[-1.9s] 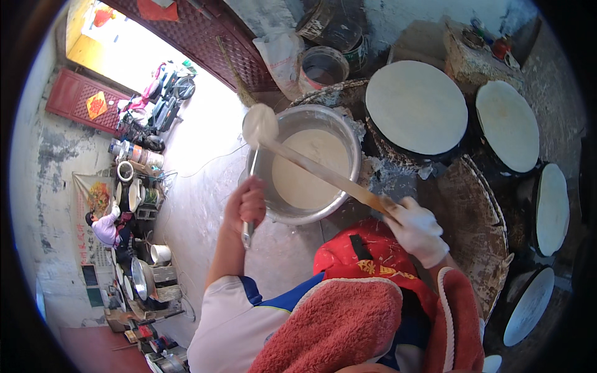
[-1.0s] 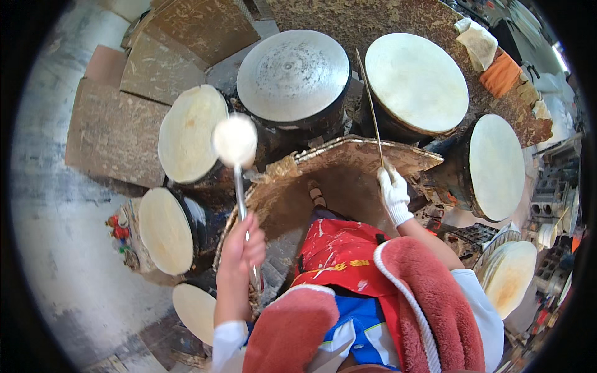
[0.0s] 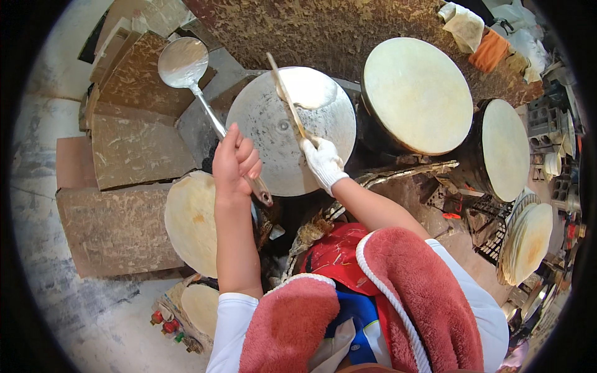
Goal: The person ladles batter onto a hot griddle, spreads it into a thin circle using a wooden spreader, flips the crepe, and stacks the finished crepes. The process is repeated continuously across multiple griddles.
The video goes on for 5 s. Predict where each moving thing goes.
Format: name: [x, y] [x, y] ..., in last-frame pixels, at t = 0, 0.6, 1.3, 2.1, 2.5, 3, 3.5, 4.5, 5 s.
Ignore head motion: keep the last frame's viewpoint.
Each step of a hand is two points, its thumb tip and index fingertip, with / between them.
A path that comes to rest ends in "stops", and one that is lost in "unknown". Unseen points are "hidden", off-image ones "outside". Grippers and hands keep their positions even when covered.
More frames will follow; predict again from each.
metal ladle: [209, 112] [170, 180] [182, 241] [204, 283] [213, 293] [195, 287] [189, 314] [184, 297] [199, 284]
long wooden spreader: [288, 100] [317, 100] [273, 119] [265, 129] [254, 118] [309, 192] [284, 167] [292, 165] [314, 170]
left hand: [227, 129]/[231, 150] [195, 200]/[200, 216] [206, 257]/[219, 269] [231, 294]/[245, 300] [240, 301]/[255, 308] [215, 299]/[227, 308] [207, 323]/[217, 332] [202, 308]/[211, 319] [219, 299]/[229, 311]
right hand: [310, 144]/[313, 139] [334, 146]/[337, 139] [325, 139]/[321, 133] [316, 120]/[308, 117] [307, 117]/[298, 112] [357, 223]/[357, 217] [294, 206]/[292, 211] [317, 206]/[312, 217] [349, 208]/[347, 221]

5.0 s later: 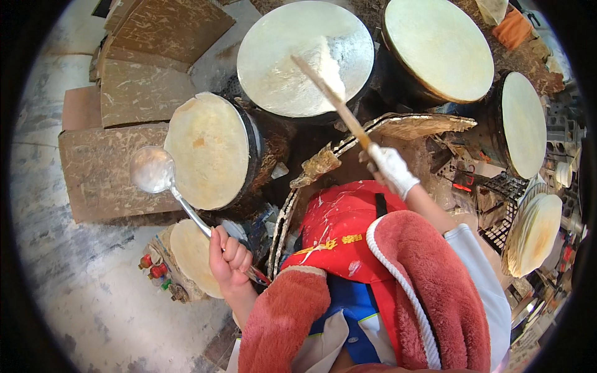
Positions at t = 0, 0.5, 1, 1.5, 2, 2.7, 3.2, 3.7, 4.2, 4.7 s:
metal ladle: [189, 209] [208, 196] [233, 184] [269, 128] [292, 85] [282, 102] [218, 251] [228, 285] [193, 281] [343, 175]
long wooden spreader: [333, 101] [359, 97] [350, 37] [360, 62] [329, 63] [340, 67] [244, 135] [196, 216] outside hidden
thin golden crepe: [207, 152] [207, 152] [207, 152] [207, 152] [207, 152] [207, 152] [207, 152] [198, 153] [214, 59] [536, 90]
left hand: [210, 229]/[219, 245] [232, 218]/[244, 235] [260, 211]/[275, 229] [283, 155]/[287, 172] [301, 94]/[307, 101] [286, 127]/[292, 141] [234, 266]/[243, 275] [242, 298]/[246, 308] [221, 307]/[232, 314] [329, 205]/[333, 222]
right hand: [368, 145]/[363, 161] [400, 133]/[396, 151] [388, 72]/[389, 90] [387, 104]/[386, 114] [369, 97]/[371, 105] [384, 105]/[386, 107] [297, 149]/[294, 135] [220, 190]/[219, 183] [238, 21]/[250, 17] [579, 126]/[571, 114]

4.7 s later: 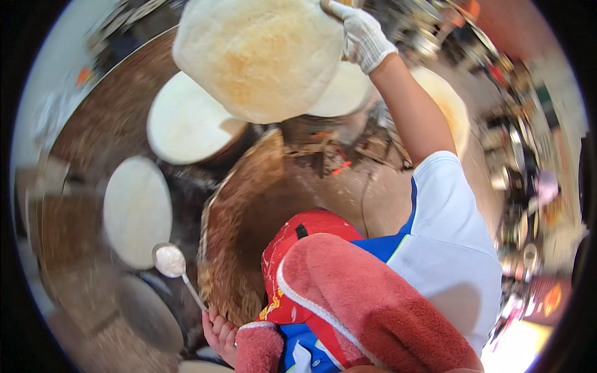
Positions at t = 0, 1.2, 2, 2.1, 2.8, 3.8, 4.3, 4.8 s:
metal ladle: [190, 287] [231, 231] [371, 347] [369, 345] outside outside [100, 281] [89, 281]
long wooden spreader: hidden [443, 81] [337, 372] [338, 371] outside [201, 345] [112, 236] [117, 233]
thin golden crepe: [258, 54] [426, 111] stops
left hand: [202, 311]/[210, 320] [241, 249]/[248, 260] [370, 338]/[376, 335] [370, 336]/[376, 333] outside outside [103, 275]/[109, 285] [101, 282]/[111, 289]
right hand: [322, 5]/[308, 11] [442, 114]/[440, 126] [318, 362]/[314, 357] [321, 363]/[317, 358] outside [235, 302]/[224, 302] [154, 246]/[152, 238] [142, 251]/[144, 243]

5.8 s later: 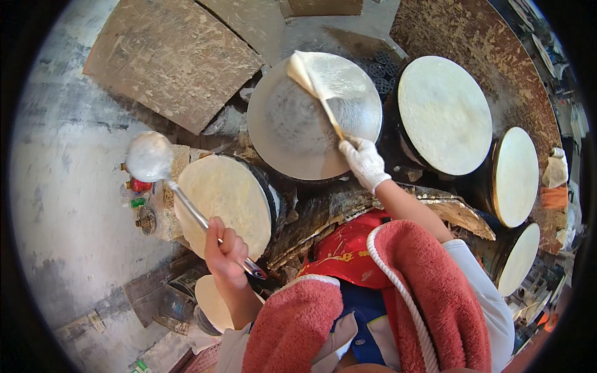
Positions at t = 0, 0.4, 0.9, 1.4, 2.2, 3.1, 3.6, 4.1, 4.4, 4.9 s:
metal ladle: [185, 200] [188, 226] [205, 247] [226, 277] [217, 272] [191, 304] [191, 297] [199, 283] [213, 275] [235, 265]
long wooden spreader: [321, 99] [312, 91] [300, 109] [302, 123] [336, 175] [286, 149] [286, 165] [299, 178] [360, 135] [373, 131]
left hand: [207, 221]/[216, 237] [210, 238]/[221, 253] [227, 257]/[240, 270] [250, 287]/[265, 297] [238, 285]/[248, 297] [210, 313]/[218, 323] [207, 306]/[215, 318] [217, 296]/[226, 310] [231, 288]/[239, 303] [254, 281]/[264, 297]
right hand: [347, 145]/[348, 139] [353, 128]/[351, 122] [357, 123]/[351, 117] [362, 115]/[353, 112] [389, 212]/[391, 205] [298, 187]/[296, 196] [309, 205]/[304, 212] [332, 218]/[328, 228] [382, 179]/[372, 190] [408, 175]/[398, 187]

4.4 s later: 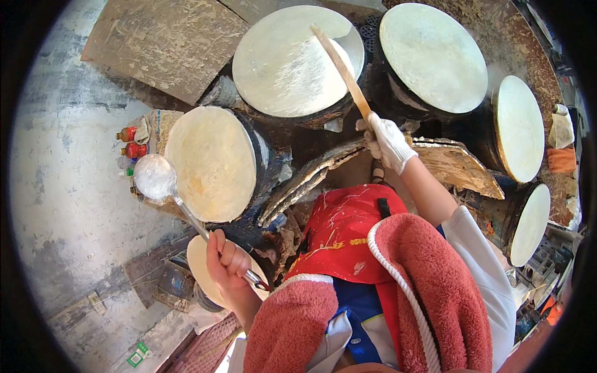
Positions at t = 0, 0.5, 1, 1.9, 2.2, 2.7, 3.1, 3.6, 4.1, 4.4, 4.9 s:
metal ladle: [189, 216] [208, 197] [223, 197] [283, 84] [300, 83] [274, 124] [225, 286] [234, 304] [224, 262] [322, 212] [466, 202]
long wooden spreader: [342, 73] [357, 70] [338, 32] [335, 67] [319, 66] [313, 118] [222, 190] [183, 210] outside [576, 156] [522, 352]
thin golden crepe: [211, 164] [211, 164] [211, 164] [211, 164] [211, 164] [211, 164] [211, 164] [209, 160] [296, 45] [507, 118] [542, 291]
left hand: [208, 232]/[215, 249] [229, 219]/[238, 236] [249, 220]/[262, 239] [295, 92]/[299, 99] [317, 91]/[317, 101] [282, 140]/[290, 157] [242, 299]/[251, 307] [247, 319]/[253, 326] [234, 285]/[240, 297] [310, 235]/[312, 252] [447, 208]/[448, 224]
right hand: [370, 116]/[362, 130] [398, 112]/[390, 128] [368, 65]/[369, 80] [366, 94]/[368, 106] [351, 104]/[350, 120] [358, 125]/[357, 120] [276, 193]/[263, 172] [223, 184]/[225, 176] [380, 11]/[382, 17] [561, 157]/[556, 151] [523, 342]/[523, 339]

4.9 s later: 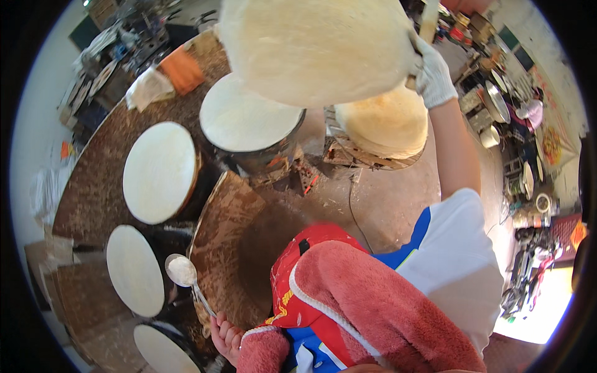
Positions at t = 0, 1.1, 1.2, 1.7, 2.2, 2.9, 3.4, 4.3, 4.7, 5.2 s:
metal ladle: [201, 297] [205, 276] [208, 286] outside [400, 360] [372, 342] outside [405, 362] outside outside
long wooden spreader: [428, 23] [446, 112] [418, 92] [134, 282] outside [363, 358] outside outside outside [186, 370]
thin golden crepe: [317, 45] [381, 106] [381, 106] [381, 106] hidden hidden hidden hidden hidden hidden
left hand: [209, 316]/[216, 324] [215, 287]/[223, 291] [218, 297]/[225, 301] outside [399, 354]/[405, 348] [369, 339]/[375, 337] outside [405, 358]/[412, 353] outside outside
right hand: [411, 32]/[406, 36] [435, 122]/[430, 131] [418, 97]/[412, 105] [196, 270]/[183, 262] [344, 370]/outside [347, 360]/[345, 355] outside outside [266, 344]/[254, 346] [212, 357]/[205, 352]

